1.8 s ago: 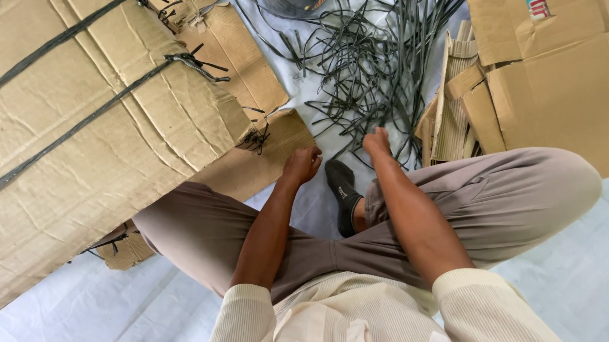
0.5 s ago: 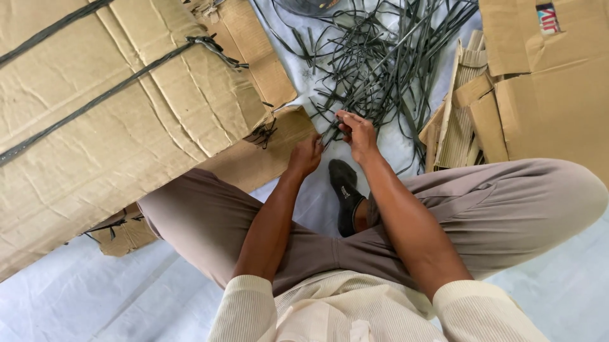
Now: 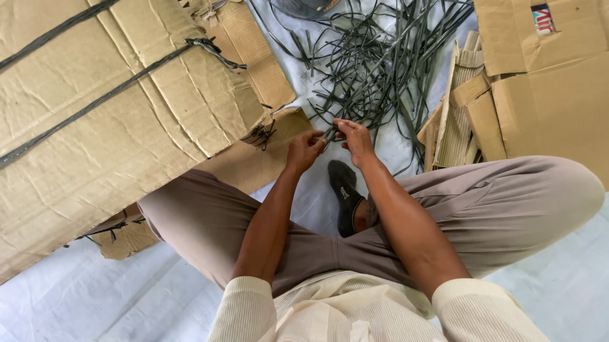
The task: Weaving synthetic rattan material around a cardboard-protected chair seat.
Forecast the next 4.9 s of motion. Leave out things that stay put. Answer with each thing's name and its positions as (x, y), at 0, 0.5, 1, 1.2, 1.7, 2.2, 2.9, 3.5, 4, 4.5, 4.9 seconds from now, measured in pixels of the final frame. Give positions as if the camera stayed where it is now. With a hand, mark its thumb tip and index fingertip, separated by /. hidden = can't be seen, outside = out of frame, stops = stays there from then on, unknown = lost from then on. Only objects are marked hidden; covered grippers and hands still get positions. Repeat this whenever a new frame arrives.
dark grey synthetic rattan strip: (329, 136) (343, 126) (340, 125) (340, 123) (338, 107) (323, 104) (201, 198) (251, 168) (266, 160) (173, 188) (162, 214)
left hand: (323, 138)/(323, 135) (323, 139)/(319, 131) (322, 139)/(318, 132) (321, 138)/(317, 130) (319, 138)/(325, 112) (283, 127)/(292, 132) (152, 207)/(163, 200) (54, 228)/(62, 224) (21, 257)/(31, 253) (21, 317)/(43, 303) (206, 190)/(217, 201)
right hand: (340, 123)/(334, 120) (401, 112)/(412, 106) (409, 109)/(413, 103) (408, 104)/(412, 99) (322, 122)/(332, 130) (293, 113)/(297, 113) (187, 204)/(192, 202) (144, 182)/(145, 173) (167, 180)/(156, 171) (212, 179)/(215, 178) (239, 141)/(243, 142)

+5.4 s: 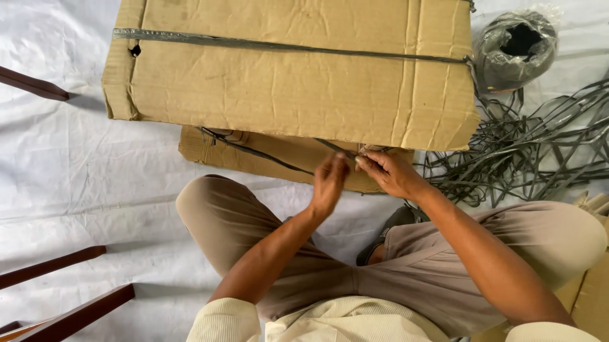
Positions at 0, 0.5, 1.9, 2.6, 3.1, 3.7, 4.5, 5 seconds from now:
dark grey synthetic rattan strip: (278, 161) (283, 161) (286, 163) (290, 150) (299, 149) (495, 50) outside outside
left hand: (340, 153)/(347, 157) (341, 151)/(350, 155) (339, 148)/(350, 152) (359, 135)/(359, 122) (348, 134)/(349, 118) (237, 143)/(235, 135) unknown
right hand: (361, 163)/(360, 164) (358, 162)/(361, 164) (355, 160)/(357, 165) (441, 123)/(438, 106) (441, 99)/(441, 83) (544, 52)/(545, 32) outside outside

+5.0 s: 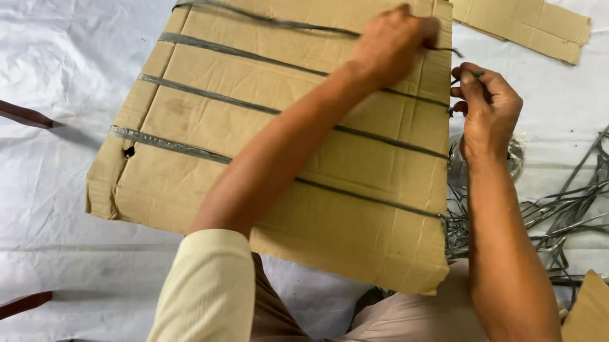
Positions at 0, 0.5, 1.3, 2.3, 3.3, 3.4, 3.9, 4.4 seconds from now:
dark grey synthetic rattan strip: (304, 27) (315, 31) (309, 35) (307, 48) (309, 42) (307, 42) (304, 41) (299, 42)
left hand: (427, 44)/(430, 42) (451, 69)/(467, 53) (449, 58)/(449, 53) (449, 85)/(439, 84) (429, 67)/(465, 32) (434, 68)/(461, 43) (451, 68)/(453, 60) (449, 45)/(436, 47)
right hand: (465, 74)/(464, 69) (482, 69)/(475, 74) (511, 80)/(518, 83) (462, 86)/(474, 71) (443, 83)/(440, 81) (443, 82)/(437, 87) (456, 69)/(451, 76) (428, 80)/(433, 76)

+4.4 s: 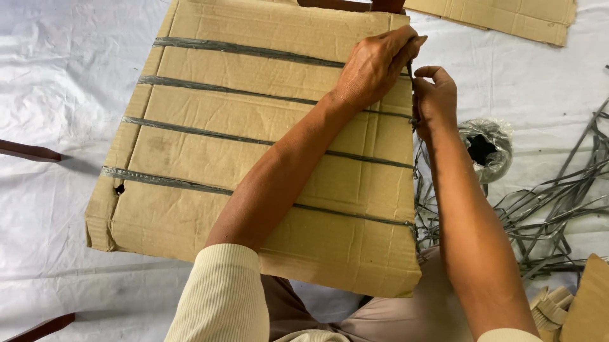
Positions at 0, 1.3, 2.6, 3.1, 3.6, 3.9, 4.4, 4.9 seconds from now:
dark grey synthetic rattan strip: (284, 55) (289, 64) (283, 68) (281, 65) (281, 69) stops
left hand: (422, 43)/(410, 46) (420, 82)/(418, 82) (408, 83)/(405, 77) (411, 82)/(403, 74) (406, 85)/(410, 79) (401, 91)/(401, 85) stops
right hand: (412, 78)/(415, 74) (402, 89)/(408, 91) (408, 85)/(399, 86) (415, 83)/(420, 86) (412, 88)/(416, 89) (417, 82)/(416, 82) (412, 90)/(405, 91) (407, 94)/(405, 96)

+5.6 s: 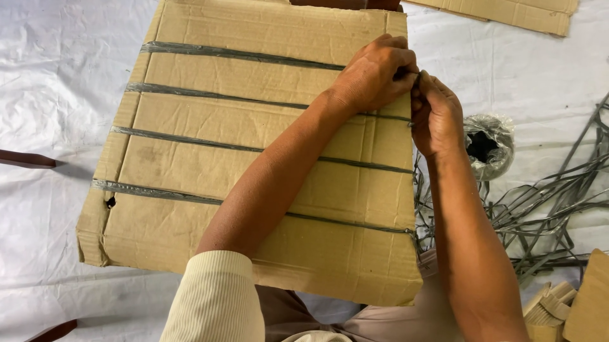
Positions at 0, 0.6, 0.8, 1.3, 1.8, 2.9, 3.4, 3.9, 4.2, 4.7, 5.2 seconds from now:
dark grey synthetic rattan strip: (276, 60) (278, 60) (280, 61) (282, 59) (283, 59) (269, 46) stops
dark grey synthetic rattan strip: hidden hidden hidden hidden hidden hidden hidden (397, 252) (391, 261) (385, 257) (394, 238)
left hand: (413, 76)/(410, 71) (409, 71)/(408, 67) (409, 72)/(409, 67) (412, 80)/(410, 69) (429, 81)/(420, 78) (446, 65)/(429, 60) (468, 297)/(477, 295) (381, 260)/(381, 256) (373, 256)/(374, 251) (371, 255)/(371, 247) (368, 253)/(369, 245)
right hand: (425, 75)/(417, 77) (412, 96)/(411, 97) (410, 101)/(408, 102) (396, 115)/(401, 101) (406, 117)/(412, 101) (441, 198)/(443, 179) (458, 237)/(461, 225) (459, 268)/(462, 261) (432, 267)/(436, 260) (391, 271)/(394, 263) (410, 250)/(419, 237)

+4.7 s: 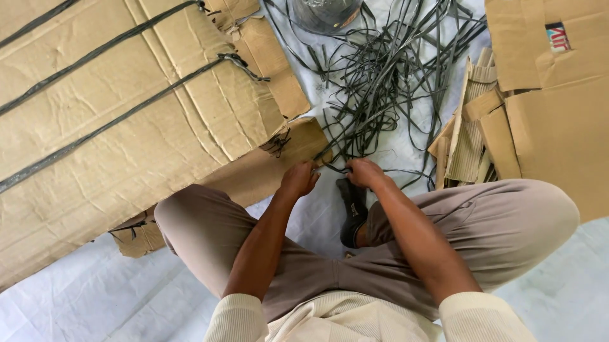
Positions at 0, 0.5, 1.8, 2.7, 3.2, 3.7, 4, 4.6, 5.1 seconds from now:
dark grey synthetic rattan strip: (333, 168) (327, 147) (286, 179) (224, 189) (183, 194) (157, 162) (289, 143) (156, 173) (161, 196)
left hand: (318, 175)/(315, 169) (315, 176)/(313, 169) (269, 136)/(283, 140) (187, 194)/(205, 189) (115, 210)/(135, 200) (79, 191)/(89, 185) (113, 186)/(114, 179) (41, 272)/(61, 255) (191, 175)/(227, 179)
right hand: (347, 174)/(347, 166) (346, 147)/(346, 132) (290, 185)/(295, 188) (231, 181)/(236, 184) (213, 179)/(219, 183) (154, 162)/(160, 165) (152, 165)/(158, 159) (170, 172)/(178, 169) (216, 130)/(226, 133)

